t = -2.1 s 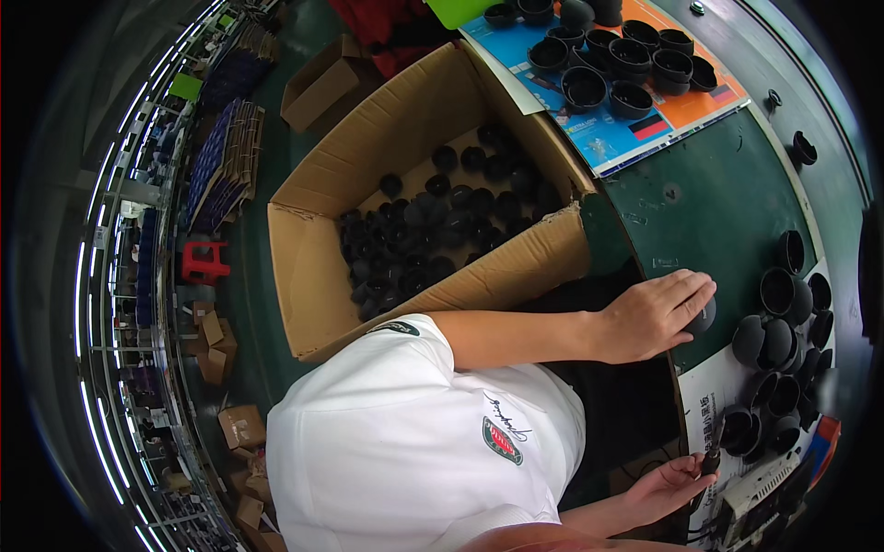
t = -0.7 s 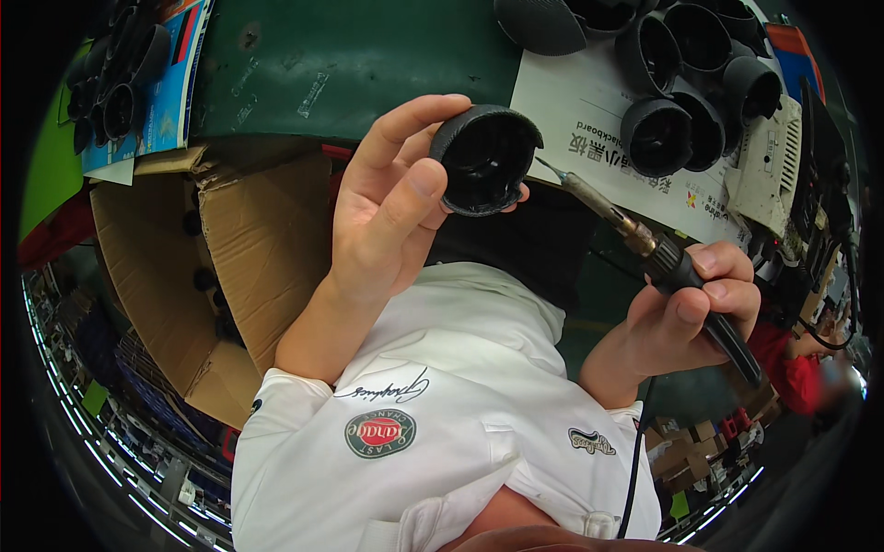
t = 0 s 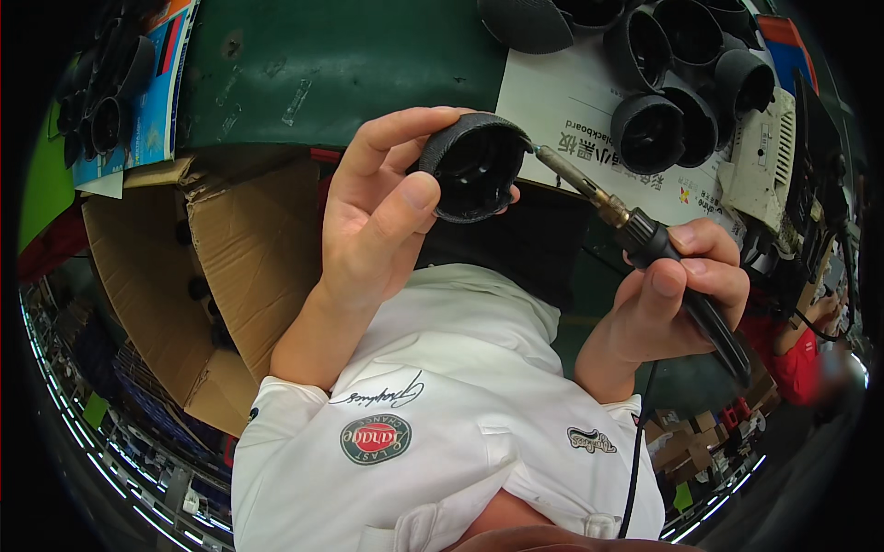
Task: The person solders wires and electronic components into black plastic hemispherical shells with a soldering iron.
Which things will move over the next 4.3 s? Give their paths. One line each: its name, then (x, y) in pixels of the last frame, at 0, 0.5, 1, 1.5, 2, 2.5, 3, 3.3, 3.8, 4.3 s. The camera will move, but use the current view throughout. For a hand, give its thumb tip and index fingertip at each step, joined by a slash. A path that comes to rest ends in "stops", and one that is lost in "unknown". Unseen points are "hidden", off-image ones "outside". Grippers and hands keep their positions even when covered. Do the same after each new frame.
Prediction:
soldering iron with black handle: (645, 239) (636, 235) (635, 237) (673, 266) (662, 273) (648, 255) (641, 250) (636, 252) (648, 282) (668, 285)
black hemispherical shell: (472, 168) (471, 167) (471, 169) (477, 172) (481, 181) (479, 181) (480, 182) (478, 184) (463, 187) (475, 188)
left hand: (422, 180)/(446, 101) (422, 180)/(447, 101) (426, 181)/(445, 110) (408, 169)/(462, 99) (420, 166)/(473, 111) (419, 160)/(475, 113) (424, 157)/(475, 113) (425, 160)/(485, 119) (385, 139)/(476, 117) (396, 143)/(472, 100)
right hand: (638, 273)/(691, 266) (632, 255)/(677, 257) (636, 258)/(675, 260) (705, 307)/(710, 274) (666, 330)/(710, 292) (640, 287)/(697, 293) (629, 272)/(691, 287) (628, 275)/(688, 289) (653, 312)/(695, 306) (686, 351)/(709, 296)

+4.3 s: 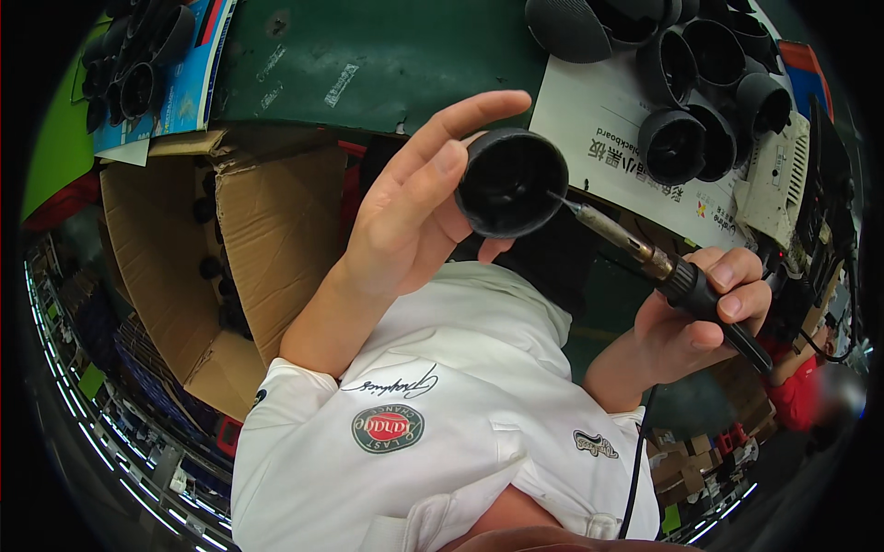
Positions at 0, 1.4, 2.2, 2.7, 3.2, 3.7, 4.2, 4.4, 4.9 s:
soldering iron with black handle: (685, 286) (658, 255) (653, 261) (674, 260) (673, 260) (682, 263) (677, 242) (683, 236) (671, 222)
black hemispherical shell: (511, 182) (508, 193) (507, 196) (429, 102) hidden hidden hidden hidden hidden
black hemispherical shell: hidden hidden hidden hidden outside outside (422, 36) (440, 82) (430, 81)
left hand: (443, 131)/(511, 100) (460, 134)/(526, 136) (460, 136)/(527, 141) (362, 66)/(438, 21) unknown
right hand: (701, 348)/(722, 300) (650, 279)/(702, 290) (656, 276)/(697, 294) (695, 294)/(710, 272) (681, 279)/(697, 267) (689, 276)/(704, 265) (684, 262)/(707, 246) (699, 250)/(712, 230) (695, 236)/(698, 217)

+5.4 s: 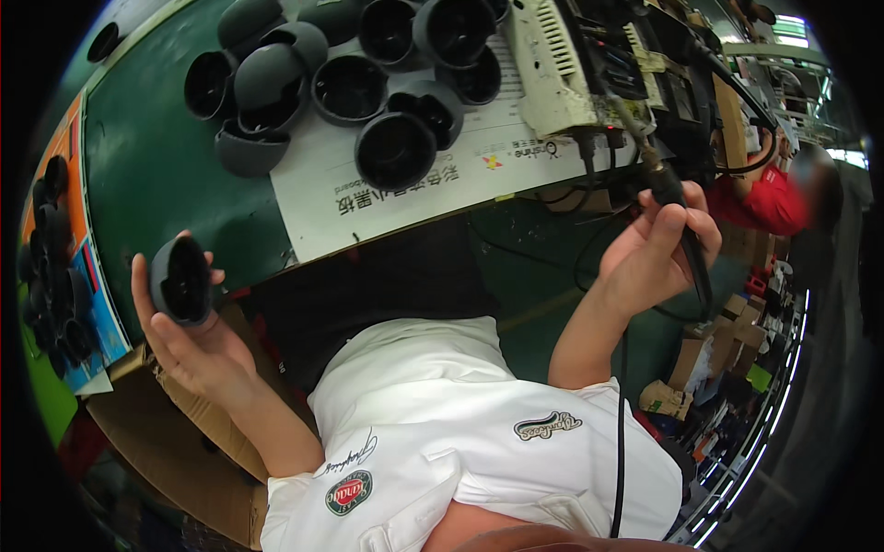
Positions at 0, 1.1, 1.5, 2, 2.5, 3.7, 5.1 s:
soldering iron with black handle: (663, 182) (677, 172) (671, 190) (485, 213) (469, 203) (457, 213) (442, 248)
black hemispherical shell: (181, 280) (171, 270) (224, 241) (240, 233) (268, 264) (210, 284) (296, 267)
left hand: (147, 319)/(142, 253) (140, 313)/(142, 241) (246, 251)/(184, 217) (261, 251)/(226, 216) (220, 291)/(232, 220) (160, 302)/(174, 227) (221, 267)/(277, 216)
right hand: (665, 212)/(688, 209) (692, 188)/(695, 182) (701, 225)/(689, 202) (519, 217)/(512, 184) (505, 201)/(493, 179) (478, 211)/(483, 187) (448, 280)/(506, 239)

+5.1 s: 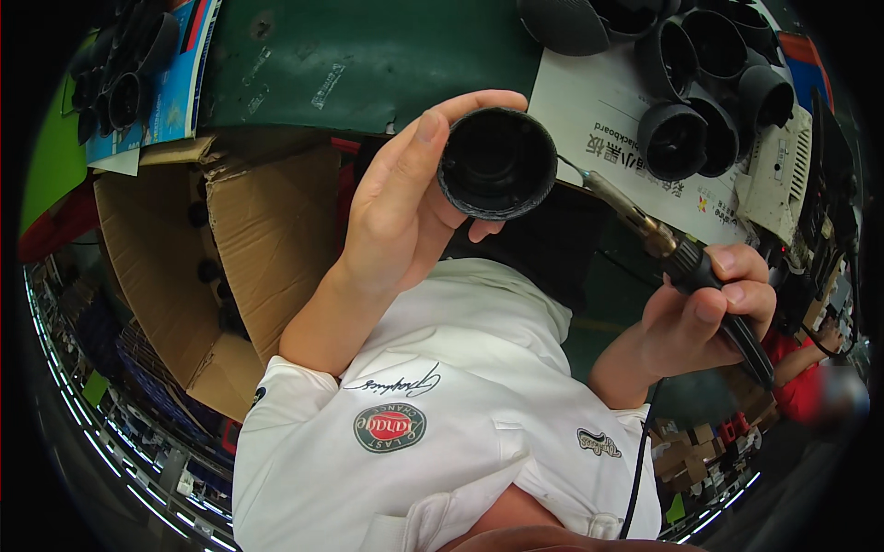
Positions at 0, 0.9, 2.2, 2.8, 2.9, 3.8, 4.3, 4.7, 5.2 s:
soldering iron with black handle: (687, 265) (689, 260) (669, 253) (657, 249) (656, 247) (652, 249) (695, 270) (685, 274) (671, 257)
black hemispherical shell: (497, 164) (494, 163) (507, 175) (506, 178) (506, 178) (502, 176) (503, 178) (517, 180) (519, 184)
left hand: (422, 104)/(508, 98) (421, 107)/(512, 111) (460, 133)/(509, 114) (469, 141)/(516, 114) (468, 142)/(515, 115) (448, 129)/(506, 113) (467, 183)/(506, 91) (465, 167)/(495, 113) (473, 179)/(498, 121)
right hand: (699, 304)/(725, 292) (711, 297)/(725, 279) (673, 289)/(711, 281) (639, 281)/(705, 284) (638, 279)/(701, 284) (645, 274)/(697, 282) (715, 312)/(727, 284) (701, 306)/(724, 298) (661, 285)/(711, 291)

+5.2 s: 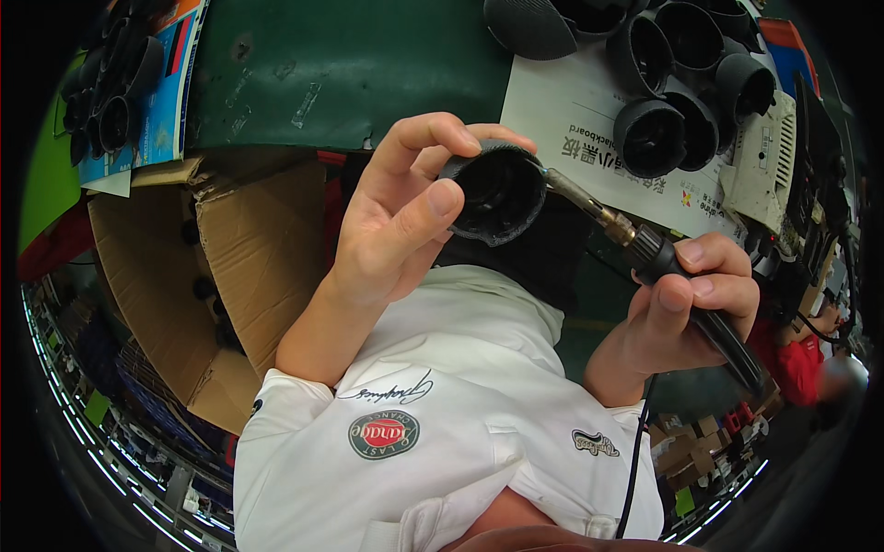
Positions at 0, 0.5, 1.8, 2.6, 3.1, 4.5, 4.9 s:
soldering iron with black handle: (652, 255) (643, 250) (694, 273) (639, 244) (634, 244) (688, 228) (678, 238)
black hemispherical shell: (493, 192) (490, 195) (478, 171) (478, 179) (480, 182) (449, 191) (452, 209)
left hand: (446, 190)/(471, 131) (447, 192)/(470, 135) (438, 186)/(445, 93) (428, 190)/(479, 104) (433, 191)/(483, 109) (425, 166)/(471, 131) (434, 177)/(483, 152)
right hand: (642, 284)/(695, 286) (632, 272)/(686, 279) (717, 317)/(729, 295) (621, 279)/(683, 284) (624, 263)/(679, 275) (697, 257)/(721, 243) (688, 269)/(713, 247)

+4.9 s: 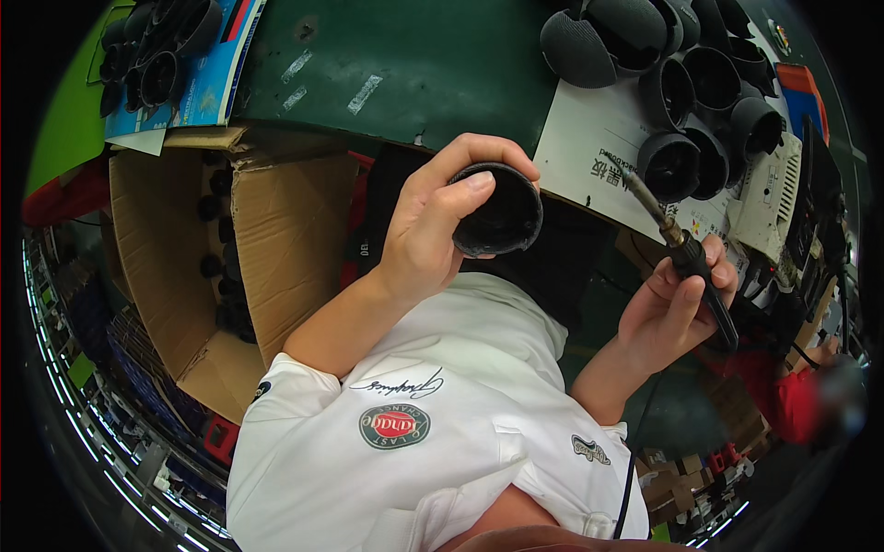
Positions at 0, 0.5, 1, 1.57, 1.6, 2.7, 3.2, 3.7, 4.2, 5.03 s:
soldering iron with black handle: (688, 258) (669, 280) (667, 260) (667, 246) (668, 246) (741, 308) (778, 331) (772, 334) (770, 336) (713, 310)
black hemispherical shell: (495, 210) (522, 210) (533, 218) (534, 219) (535, 219) (519, 208) (494, 156) (494, 148) (492, 145) (559, 213)
left hand: (483, 178)/(527, 163) (485, 163)/(551, 157) (511, 180)/(552, 176) (515, 187)/(549, 176) (516, 187)/(550, 176) (468, 156)/(533, 140) (450, 119)/(509, 90) (455, 111)/(507, 84) (455, 109)/(504, 79) (524, 172)/(572, 152)
right hand: (696, 285)/(717, 269) (683, 304)/(705, 279) (697, 271)/(706, 258) (701, 244)/(701, 240) (701, 243)/(701, 240) (771, 331)/(761, 307) (770, 338)/(778, 354) (759, 335)/(767, 356) (766, 341)/(772, 352) (725, 330)/(736, 310)

